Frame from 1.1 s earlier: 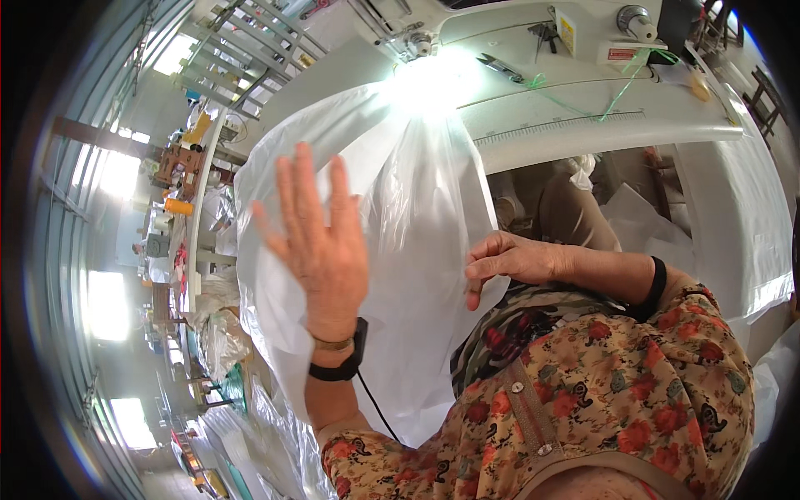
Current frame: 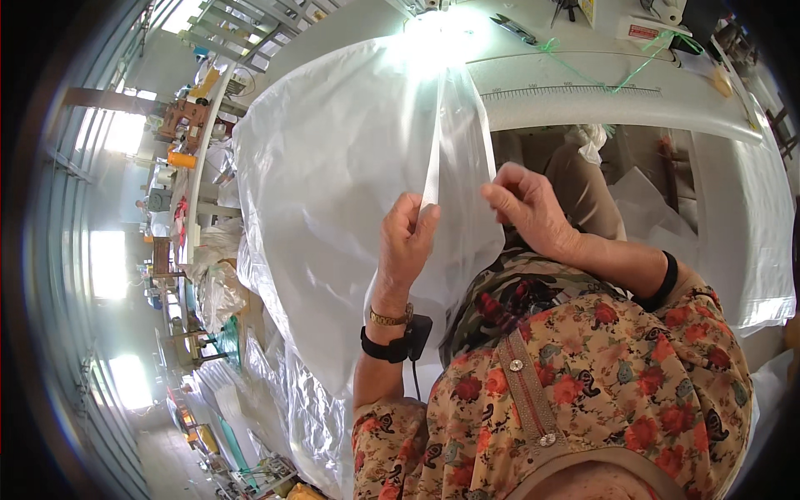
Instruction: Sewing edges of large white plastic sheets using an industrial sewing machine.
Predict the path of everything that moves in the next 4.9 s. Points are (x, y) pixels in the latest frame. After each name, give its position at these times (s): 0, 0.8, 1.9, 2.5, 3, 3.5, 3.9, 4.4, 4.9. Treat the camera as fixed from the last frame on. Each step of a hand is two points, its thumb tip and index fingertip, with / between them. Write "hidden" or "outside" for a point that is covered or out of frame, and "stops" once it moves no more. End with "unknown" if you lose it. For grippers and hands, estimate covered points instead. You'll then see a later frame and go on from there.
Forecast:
large white plastic sheet: (356, 206) (354, 205) (357, 197) (350, 194) (351, 185) (331, 149) (339, 189) (339, 205) (346, 208)
left hand: (436, 207)/(430, 215) (449, 209)/(453, 224) (450, 221)/(445, 231) (454, 218)/(461, 217) (448, 213)/(448, 226) (394, 180)/(387, 183) (436, 240)/(441, 235) (443, 227)/(436, 232) (452, 228)/(445, 231)
right hand: (477, 207)/(487, 215) (461, 247)/(474, 249) (511, 237)/(519, 228) (460, 265)/(471, 256) (459, 274)/(466, 261) (352, 229)/(334, 222) (434, 221)/(428, 217) (462, 41)/(457, 36) (461, 39)/(472, 43)

